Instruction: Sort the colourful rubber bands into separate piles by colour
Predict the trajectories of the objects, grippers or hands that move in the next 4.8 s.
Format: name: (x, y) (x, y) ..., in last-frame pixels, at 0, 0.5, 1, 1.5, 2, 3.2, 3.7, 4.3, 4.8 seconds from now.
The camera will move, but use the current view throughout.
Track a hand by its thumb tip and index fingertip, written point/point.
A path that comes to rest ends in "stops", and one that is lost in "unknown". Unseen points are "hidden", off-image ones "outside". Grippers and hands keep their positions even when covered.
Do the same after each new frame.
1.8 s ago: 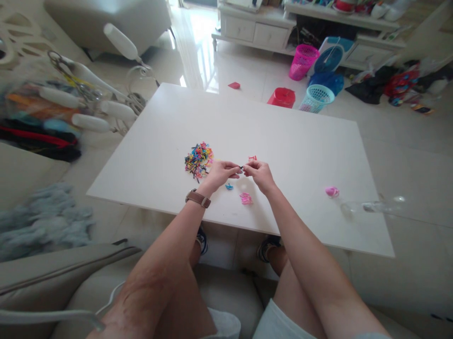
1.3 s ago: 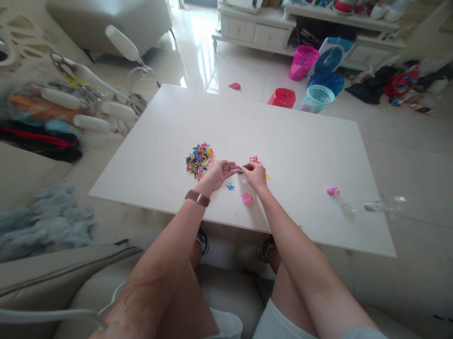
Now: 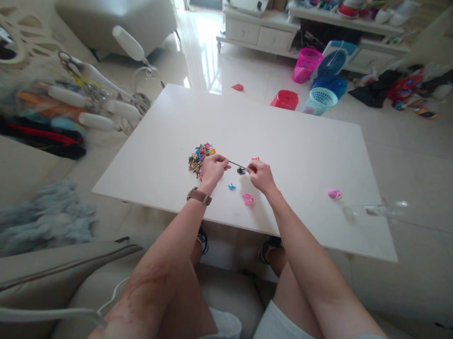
yellow rubber band: hidden hidden hidden hidden hidden hidden (200, 162) (235, 178) (241, 175)
left hand: (231, 161)/(230, 163) (234, 163)/(233, 164) (238, 167)/(237, 166) (200, 154)/(201, 151) (214, 179)/(215, 173) (196, 161)/(194, 155) (200, 156)/(206, 153) (235, 163)/(245, 171) (240, 170)/(244, 171)
right hand: (248, 170)/(247, 174) (248, 169)/(247, 172) (242, 170)/(242, 173) (241, 171)/(241, 174) (244, 169)/(247, 173) (253, 169)/(254, 175) (249, 170)/(250, 176) (237, 179)/(236, 176) (244, 175)/(241, 176)

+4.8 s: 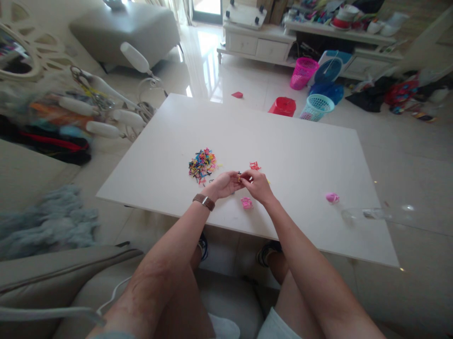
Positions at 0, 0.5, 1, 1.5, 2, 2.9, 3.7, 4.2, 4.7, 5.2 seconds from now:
yellow rubber band: (239, 179) (242, 178) (242, 177) (243, 176) (244, 174) (246, 175) stops
left hand: (239, 174)/(242, 175) (239, 178)/(242, 175) (240, 174)/(241, 174) (242, 173)/(242, 175) (242, 172)/(243, 175) (248, 174)/(245, 175) (240, 171)/(238, 173) (248, 175)/(245, 178) stops
right hand: (242, 179)/(239, 180) (243, 177)/(242, 178) (242, 178)/(241, 177) (246, 177)/(244, 176) (248, 175)/(247, 175) (247, 174)/(247, 178) (254, 171)/(255, 175) (249, 174)/(250, 178) (254, 172)/(255, 176) (255, 173)/(256, 176)

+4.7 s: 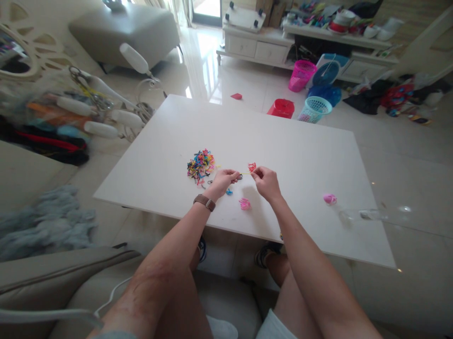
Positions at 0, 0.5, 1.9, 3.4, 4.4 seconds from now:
yellow rubber band: (246, 173) (246, 174) (246, 180) (251, 177) (261, 179)
left hand: (242, 173)/(240, 177) (244, 174)/(241, 177) (242, 174)/(248, 177) (248, 180)/(244, 177) (240, 179)/(234, 174)
right hand: (253, 173)/(253, 177) (254, 174)/(254, 177) (245, 183)/(243, 184) (251, 174)/(253, 181) (261, 174)/(262, 181)

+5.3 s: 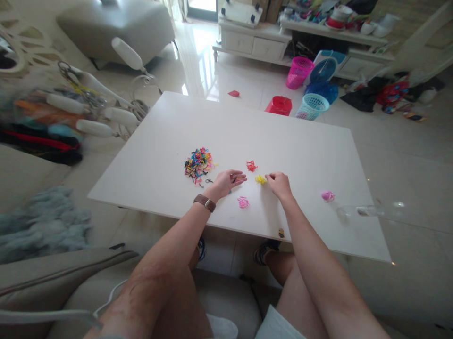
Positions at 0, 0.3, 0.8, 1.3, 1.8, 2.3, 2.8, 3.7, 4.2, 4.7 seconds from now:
yellow rubber band: hidden hidden (245, 180) (246, 182) (265, 176) hidden hidden hidden hidden hidden
pink rubber band: hidden hidden hidden hidden hidden (245, 179) (247, 179) (247, 196) (246, 198) hidden
black rubber band: hidden hidden hidden hidden (239, 178) (238, 177) (234, 170) (232, 171) hidden hidden
left hand: (237, 173)/(241, 172) (237, 173)/(241, 172) (242, 179)/(245, 175) (245, 186)/(248, 178) (242, 186)/(246, 177) (243, 184)/(245, 175) (236, 172)/(234, 167) (232, 171)/(231, 170) (230, 166)/(229, 169) unknown
right hand: (266, 175)/(267, 183) (269, 170)/(267, 177) (245, 182)/(243, 183) (247, 184)/(246, 185) (266, 175)/(267, 176) (251, 177)/(252, 179) (249, 181)/(249, 183) (248, 196)/(247, 198) (250, 198)/(247, 199) (245, 199)/(244, 199)

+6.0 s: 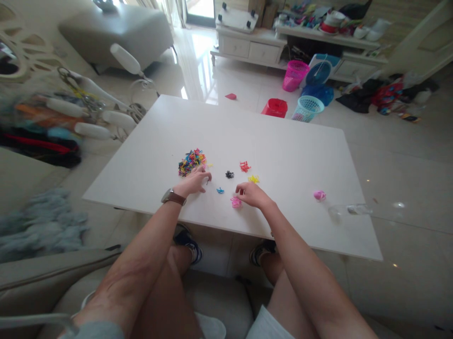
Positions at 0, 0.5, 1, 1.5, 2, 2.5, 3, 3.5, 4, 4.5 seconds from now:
left hand: (204, 192)/(210, 182) (200, 177)/(202, 173) (201, 174)/(203, 173) (197, 170)/(198, 169) (191, 167)/(188, 159) (185, 166)/(181, 160) (182, 164)/(180, 163) (183, 160)/(180, 164) (189, 162)/(181, 166) (189, 162)/(185, 164)

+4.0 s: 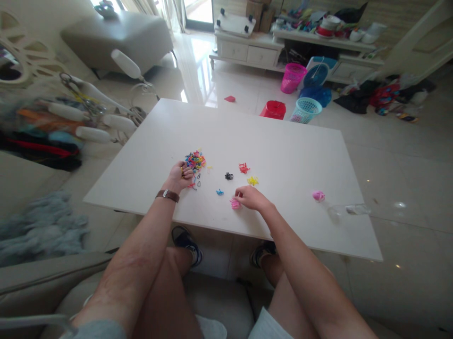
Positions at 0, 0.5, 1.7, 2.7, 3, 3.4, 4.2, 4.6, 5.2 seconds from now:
yellow rubber band: hidden hidden (212, 195) (240, 169) (255, 178) hidden hidden hidden hidden
black rubber band: hidden hidden hidden (204, 166) (221, 168) (228, 175) stops
left hand: (188, 164)/(180, 168) (188, 164)/(184, 167) (195, 165)/(185, 167) (209, 164)/(199, 169) (225, 165)/(215, 173) (232, 170)/(223, 179) (232, 171)/(228, 178) (226, 173)/(227, 179) (227, 169)/(224, 178)
right hand: (236, 198)/(235, 200) (236, 198)/(235, 200) (213, 197)/(214, 196) (240, 177)/(237, 174) (255, 180)/(256, 178) (231, 176)/(233, 173) (231, 172)/(233, 171) (237, 172)/(239, 172) (241, 170)/(243, 174)

